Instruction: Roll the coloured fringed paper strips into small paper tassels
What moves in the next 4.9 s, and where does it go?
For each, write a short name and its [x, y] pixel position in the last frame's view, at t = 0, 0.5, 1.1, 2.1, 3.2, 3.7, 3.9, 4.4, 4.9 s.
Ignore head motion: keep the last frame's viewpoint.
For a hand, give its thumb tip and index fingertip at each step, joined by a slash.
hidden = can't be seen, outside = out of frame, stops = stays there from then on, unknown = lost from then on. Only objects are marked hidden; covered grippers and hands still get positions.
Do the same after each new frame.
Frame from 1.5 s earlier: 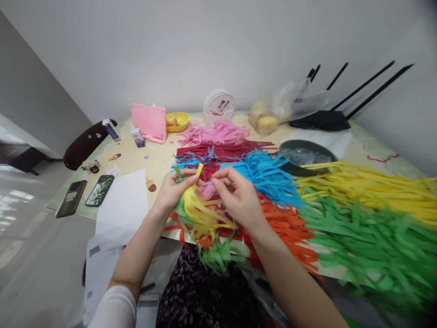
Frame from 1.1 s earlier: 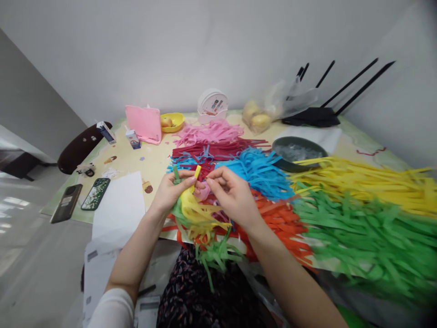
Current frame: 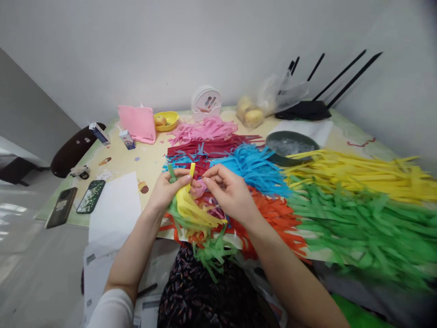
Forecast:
bunch of multicoloured paper tassels: [195, 211] [198, 215] [197, 212] [197, 217] [185, 222] [186, 225] [186, 222] [161, 209] [161, 214]
thin white ribbon: hidden hidden hidden hidden [333, 129] [389, 129] [374, 121] [235, 193] [221, 197]
left hand: [195, 176]/[194, 175] [208, 189]/[195, 185] [195, 182]/[197, 183] [191, 177]/[186, 171] [171, 190]/[173, 190] [221, 188]/[221, 186] [183, 166]/[186, 175] [130, 161]/[136, 165] [135, 165]/[144, 166]
right hand: [204, 180]/[204, 183] [200, 183]/[202, 183] [195, 171]/[196, 174] [198, 179]/[201, 182] unknown

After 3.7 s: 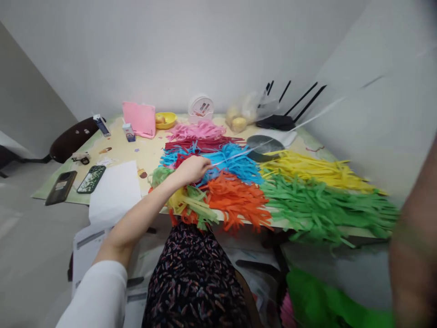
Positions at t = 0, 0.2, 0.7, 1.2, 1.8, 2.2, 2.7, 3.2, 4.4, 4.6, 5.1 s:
bunch of multicoloured paper tassels: [181, 197] [182, 190] [160, 186] [163, 184] [169, 184] [199, 170] [202, 189] [189, 201] [196, 199] [200, 194] [207, 186]
thin white ribbon: [307, 122] [298, 115] [221, 174] [210, 171] [190, 162] [223, 202] [202, 162] [183, 160] [195, 142] [196, 132] [196, 116]
left hand: [211, 167]/[211, 167] [183, 146]/[184, 155] [138, 143]/[143, 147] [145, 142]/[152, 145] [136, 141]/[145, 145] [145, 135]/[151, 142] [144, 144]/[154, 154] [176, 138]/[193, 131] [197, 125]/[207, 132] [198, 133]/[209, 139] [212, 163]/[210, 137]

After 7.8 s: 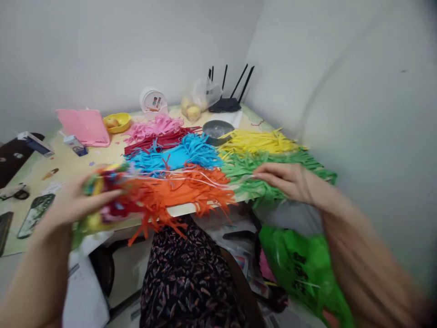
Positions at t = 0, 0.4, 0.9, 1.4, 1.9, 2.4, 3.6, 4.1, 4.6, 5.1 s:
bunch of multicoloured paper tassels: [109, 196] [195, 196] [167, 166] [134, 144] [188, 176] [87, 171] [95, 217] [114, 214] [136, 218] [149, 224]
thin white ribbon: [195, 178] [215, 170] [239, 173] [255, 189] [220, 182] [131, 168] [134, 212] [143, 184] [133, 190] [132, 192]
left hand: [116, 193]/[117, 174] [209, 174]/[208, 164] [182, 146]/[171, 145] [147, 125]/[138, 118] [199, 154]/[192, 140] [86, 146]/[81, 150] [91, 192]/[89, 189] [120, 186]/[118, 185] [132, 191]/[133, 191] [136, 195]/[134, 185]
right hand: [253, 177]/[254, 183] [212, 166]/[208, 168] [297, 201]/[290, 210] [412, 207]/[413, 227] [190, 97]/[185, 113] [205, 219]/[206, 219] [157, 241]/[158, 245] [158, 182]/[162, 187] [153, 196]/[154, 198] [136, 184]/[140, 185]

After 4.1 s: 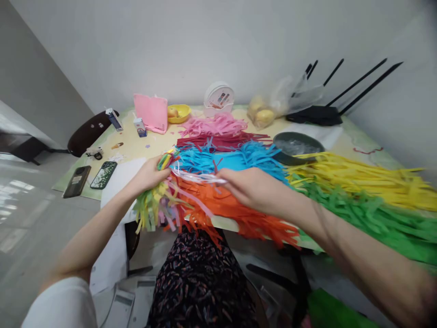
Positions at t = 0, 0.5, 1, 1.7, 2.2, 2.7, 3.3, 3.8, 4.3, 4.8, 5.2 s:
bunch of multicoloured paper tassels: [163, 196] [181, 207] [197, 222] [163, 220] [157, 209] [166, 186] [162, 179] stops
thin white ribbon: [198, 178] [184, 179] [187, 182] [147, 193] [145, 183] hidden hidden hidden hidden hidden hidden
flat white printed cardboard box: [113, 257] [113, 257] [113, 257] [113, 257] [113, 257] [113, 257] [94, 260] outside [161, 235] [169, 231] [171, 233]
left hand: [174, 172]/[171, 170] [184, 181]/[185, 181] [192, 188]/[189, 177] [148, 197]/[147, 189] [144, 178]/[150, 178] [98, 251]/[97, 248] [99, 277]/[91, 282] outside [139, 215]/[135, 203] [155, 217]/[145, 223] [154, 217]/[136, 226]
right hand: [218, 183]/[219, 189] [202, 193]/[200, 194] [193, 177]/[196, 178] [165, 211]/[154, 200] [161, 202]/[150, 193] [164, 178]/[166, 169] [142, 230]/[133, 220] [119, 266]/[103, 252] [185, 225]/[183, 225] [190, 223]/[188, 228] [193, 230]/[187, 233]

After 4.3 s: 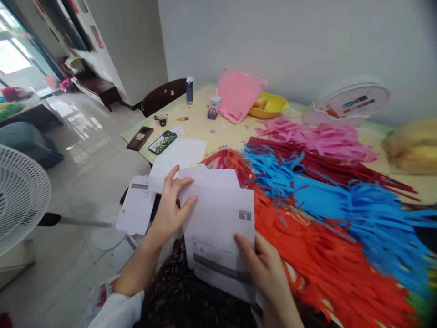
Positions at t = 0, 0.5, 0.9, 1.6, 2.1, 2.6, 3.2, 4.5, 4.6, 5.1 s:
flat white printed cardboard box: [218, 232] [222, 235] [226, 240] [247, 217] [242, 238] [249, 243] [250, 248] [211, 231] [218, 234] [219, 212]
left hand: [195, 196]/[193, 181] [204, 204]/[192, 204] [209, 207]/[187, 203] [217, 223]/[221, 201] [226, 268]/[224, 213] [233, 264]/[225, 223] [227, 239]/[230, 235] [184, 187]/[177, 202] [186, 188]/[182, 202] [190, 193]/[189, 205]
right hand: [238, 234]/[230, 229] [242, 233]/[233, 234] [247, 244]/[229, 238] [254, 213]/[258, 226] [258, 228]/[257, 237] [254, 231]/[254, 239] [286, 221]/[291, 207] [243, 218]/[239, 230] [249, 218]/[251, 239] [247, 216]/[246, 235]

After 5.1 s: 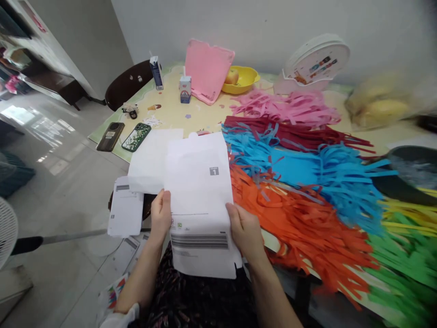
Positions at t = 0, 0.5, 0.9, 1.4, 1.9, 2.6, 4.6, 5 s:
flat white printed cardboard box: [201, 205] [215, 211] [209, 224] [208, 222] [206, 226] [208, 230] [205, 245] [206, 246]
left hand: [169, 192]/[171, 204] [190, 209]/[190, 208] [184, 196]/[175, 196] [185, 197]/[176, 201] [182, 197]/[174, 199] [185, 200]/[179, 195] [216, 223]/[212, 212] [218, 222]/[212, 213]
right hand: [227, 204]/[229, 221] [236, 194]/[255, 175] [236, 201]/[242, 195] [238, 203]/[242, 204] [236, 203]/[237, 207] [237, 207]/[240, 200] unknown

